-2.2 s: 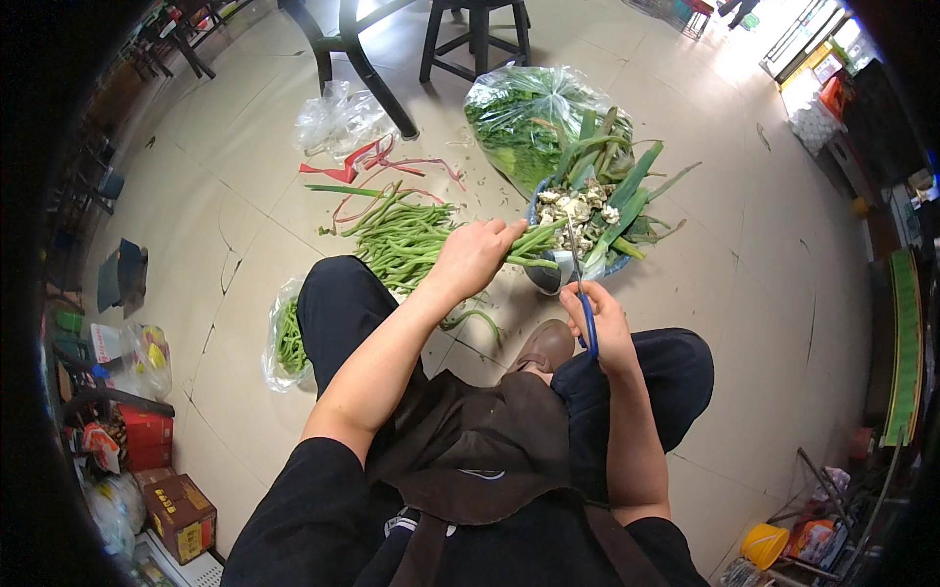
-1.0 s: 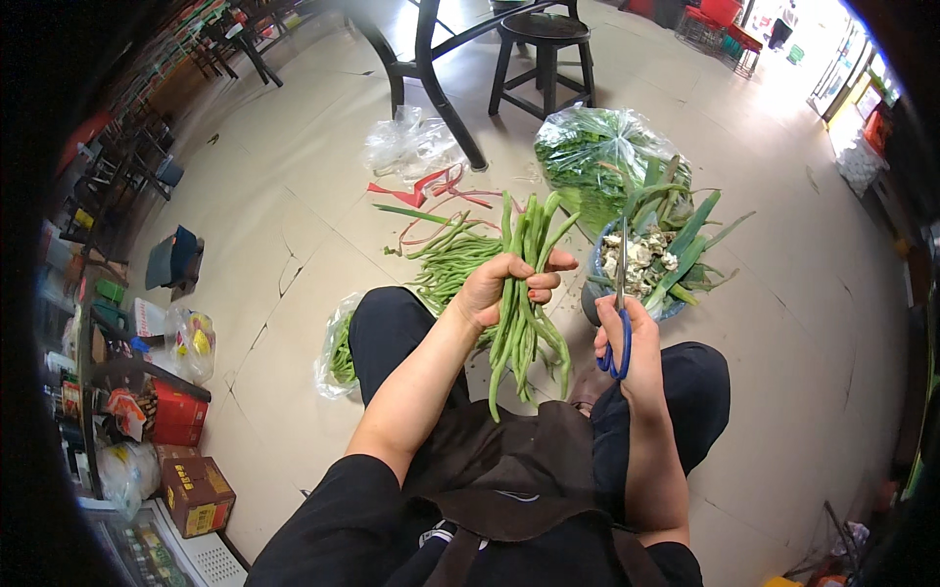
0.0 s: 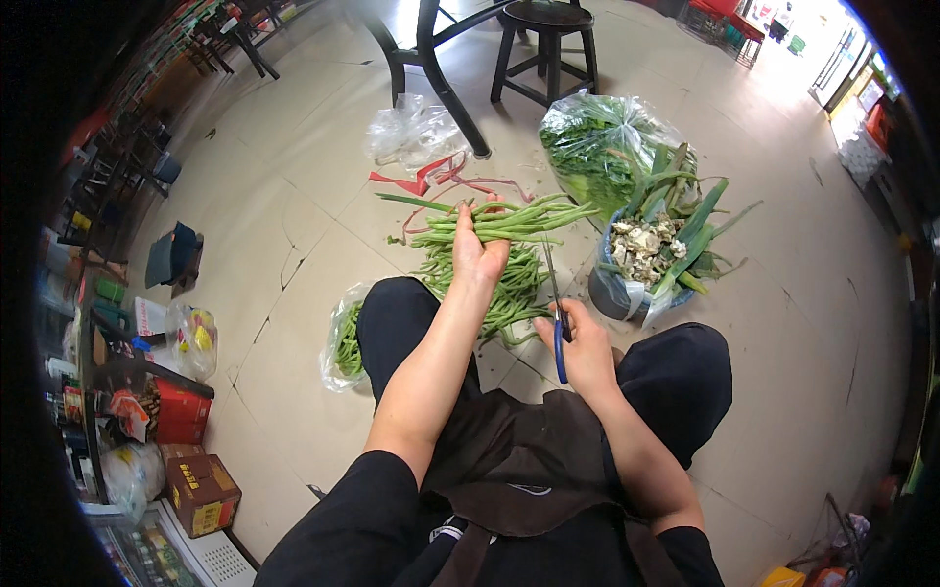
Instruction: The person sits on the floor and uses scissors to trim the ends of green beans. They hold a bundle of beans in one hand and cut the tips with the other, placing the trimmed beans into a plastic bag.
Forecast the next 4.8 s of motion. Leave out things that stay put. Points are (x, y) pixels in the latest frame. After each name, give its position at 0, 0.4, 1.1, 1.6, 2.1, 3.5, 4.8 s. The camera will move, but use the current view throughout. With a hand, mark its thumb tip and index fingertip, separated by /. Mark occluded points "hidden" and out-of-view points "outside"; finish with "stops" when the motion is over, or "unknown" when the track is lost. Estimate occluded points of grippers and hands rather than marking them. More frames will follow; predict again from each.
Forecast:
blue-handled scissors: (558, 314) (558, 292) (603, 299) (595, 303) (625, 297) (627, 289) (633, 291)
bunch of green beans: (496, 223) (521, 224) (546, 197) (548, 200) (533, 193) (534, 198) (536, 204)
left hand: (458, 207)/(475, 202) (487, 204)/(502, 202) (500, 178)/(516, 173) (499, 178)/(520, 167) (494, 163)/(510, 159) (490, 170)/(509, 161) (499, 172)/(507, 173)
right hand: (539, 324)/(555, 312) (538, 291)/(557, 286) (579, 297)/(587, 295) (580, 292)/(576, 302) (616, 287)/(601, 282) (609, 286)/(607, 287) (611, 289)/(615, 290)

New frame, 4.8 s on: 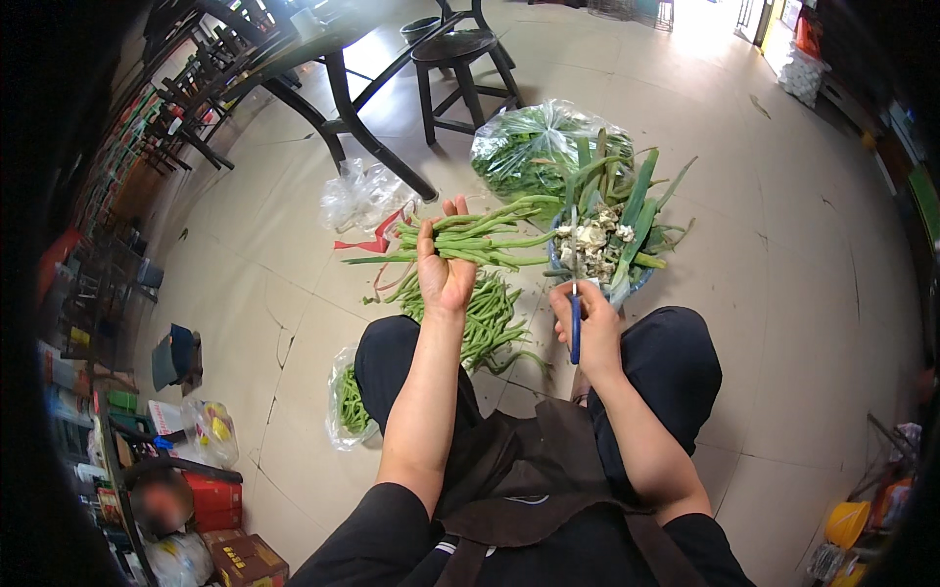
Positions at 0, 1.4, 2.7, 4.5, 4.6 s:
blue-handled scissors: (574, 291) (560, 307) (573, 299) (585, 273) (586, 274)
bunch of green beans: (464, 238) (466, 258) (467, 264) stops
left hand: (424, 220)/(429, 218) (439, 229)/(449, 205) (447, 228)/(446, 212) (456, 235)/(462, 221) (456, 237)/(461, 222)
right hand: (550, 296)/(558, 295) (534, 319)/(554, 295) (544, 304)/(557, 286) (554, 293)/(559, 271) (556, 292)/(560, 270)

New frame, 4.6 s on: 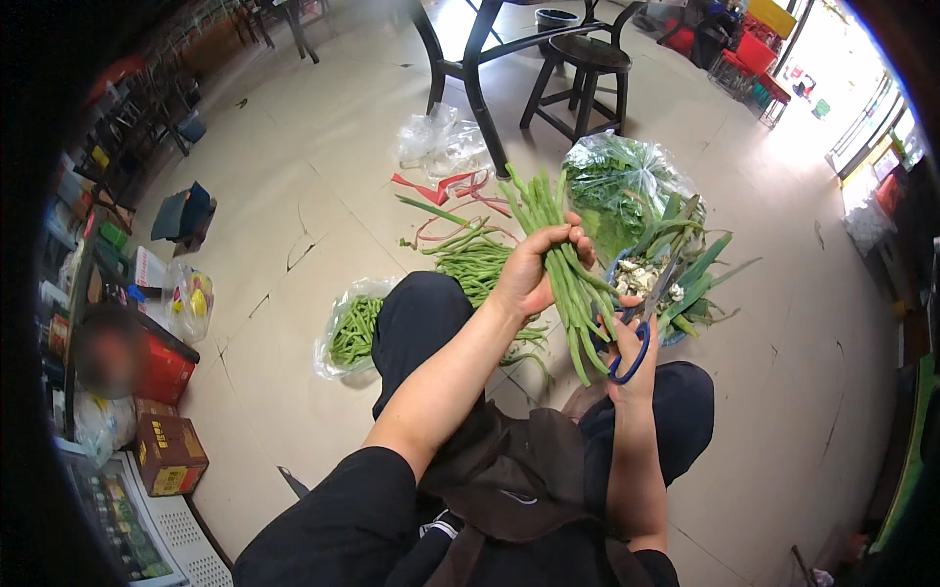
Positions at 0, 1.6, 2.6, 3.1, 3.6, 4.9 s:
blue-handled scissors: (648, 314) (552, 304) (618, 299) (609, 293) (610, 293) (536, 209)
bunch of green beans: (561, 264) (479, 264) (479, 273) (481, 275) (469, 271) (458, 239)
left hand: (562, 228)/(571, 218) (492, 236)/(488, 239) (457, 227)/(469, 217) (462, 233)/(480, 228) (460, 240)/(458, 235) (489, 252)/(487, 247)
right hand: (616, 318)/(626, 301) (530, 320)/(541, 297) (581, 297)/(602, 279) (571, 296)/(589, 271) (578, 300)/(589, 272) (489, 220)/(514, 196)

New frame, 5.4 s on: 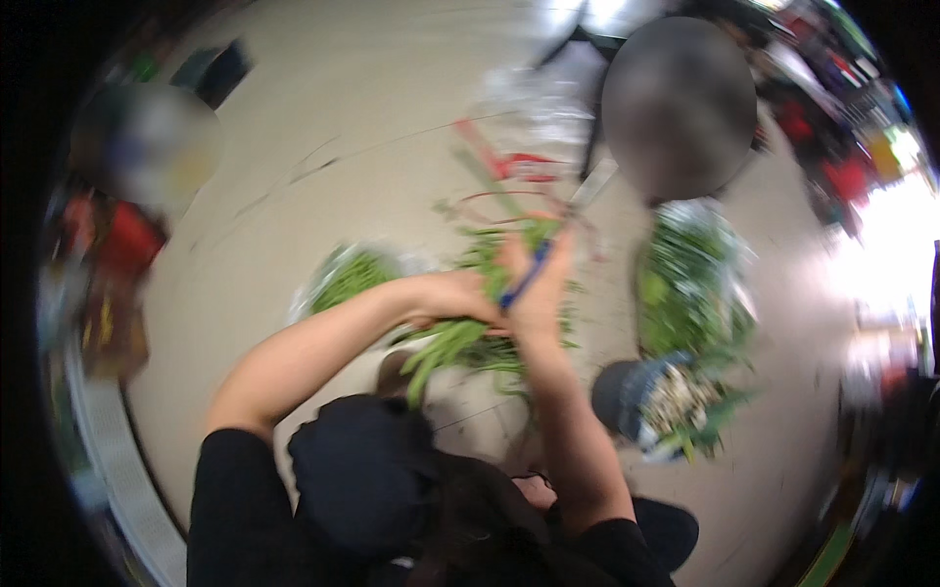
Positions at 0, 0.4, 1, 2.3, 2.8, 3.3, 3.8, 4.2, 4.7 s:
blue-handled scissors: (546, 244) (473, 245) (429, 252) (392, 266) (412, 359) (389, 337) (395, 332) (434, 353) (472, 394)
bunch of green beans: (482, 301) (443, 315) (378, 299) (361, 322) (343, 322) (345, 321) (344, 341) (331, 323) hidden
left hand: (495, 330)/(488, 328) (457, 345)/(460, 339) (397, 301)/(407, 299) (362, 346)/(370, 341) (348, 341)/(354, 341) (351, 340)/(365, 346) (358, 344)/(364, 355) (335, 309)/(337, 309) (285, 331)/(257, 329)
right hand: (511, 240)/(531, 220) (447, 259)/(456, 244) (404, 263)/(415, 251) (377, 268)/(385, 266) (408, 364)/(407, 369) (382, 338)/(377, 339) (385, 340)/(390, 346) (420, 358)/(426, 361) (457, 396)/(463, 397)

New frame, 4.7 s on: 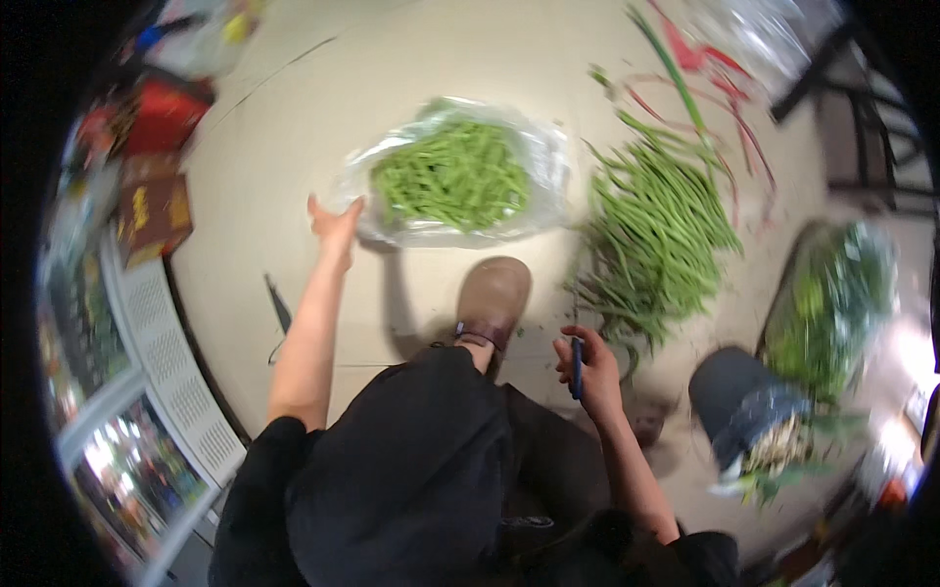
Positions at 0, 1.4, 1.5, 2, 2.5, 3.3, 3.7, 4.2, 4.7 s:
blue-handled scissors: (576, 340) outside outside outside outside stops
bunch of green beans: hidden (650, 321) (636, 354) (616, 352) (648, 302) (576, 217) (563, 220) (575, 216) (570, 228)
left hand: (347, 201)/(312, 197) (627, 321)/(638, 313) (612, 343)/(624, 339) (609, 344)/(619, 339) (647, 296)/(655, 292) (591, 215)/(583, 211) (580, 216)/(581, 215) (605, 213)/(594, 213) (585, 229)/(589, 221)
right hand: (557, 342)/(563, 336) outside/(791, 572) outside/(790, 572) outside/(794, 573) outside/(788, 578) outside/(791, 569) stops

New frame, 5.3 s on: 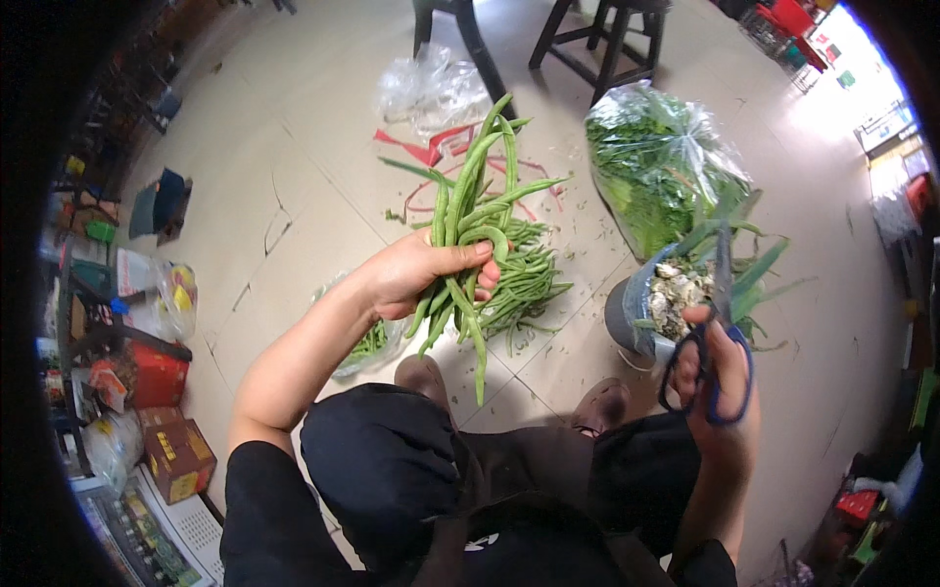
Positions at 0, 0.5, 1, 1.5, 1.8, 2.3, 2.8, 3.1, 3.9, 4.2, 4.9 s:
blue-handled scissors: (718, 323) (682, 304) (662, 303) (699, 303) (690, 317) (688, 311) (683, 299) (667, 300) (675, 292) (660, 295) (647, 308)
bunch of green beans: (467, 242) (557, 424) (559, 404) (552, 366) (559, 374) (577, 388) (559, 368) (557, 373) (546, 379) stops
left hand: (484, 247)/(496, 249) (590, 434)/(597, 422) (583, 417)/(595, 394) (581, 361)/(596, 350) (583, 359)/(605, 369) (601, 393)/(624, 387) (588, 383)/(592, 384) (581, 385)/(590, 383) (582, 389)/(602, 352) (583, 375)/(593, 355) (580, 352)/(594, 339)
right hand: (723, 324)/(690, 314) (667, 307)/(654, 282) (636, 322)/(637, 288) (672, 311)/(679, 286) (656, 336)/(669, 295) (643, 341)/(664, 298) (640, 325)/(665, 284) (616, 338)/(640, 282) (634, 311)/(655, 274) (613, 319)/(642, 277) (598, 336)/(623, 289)

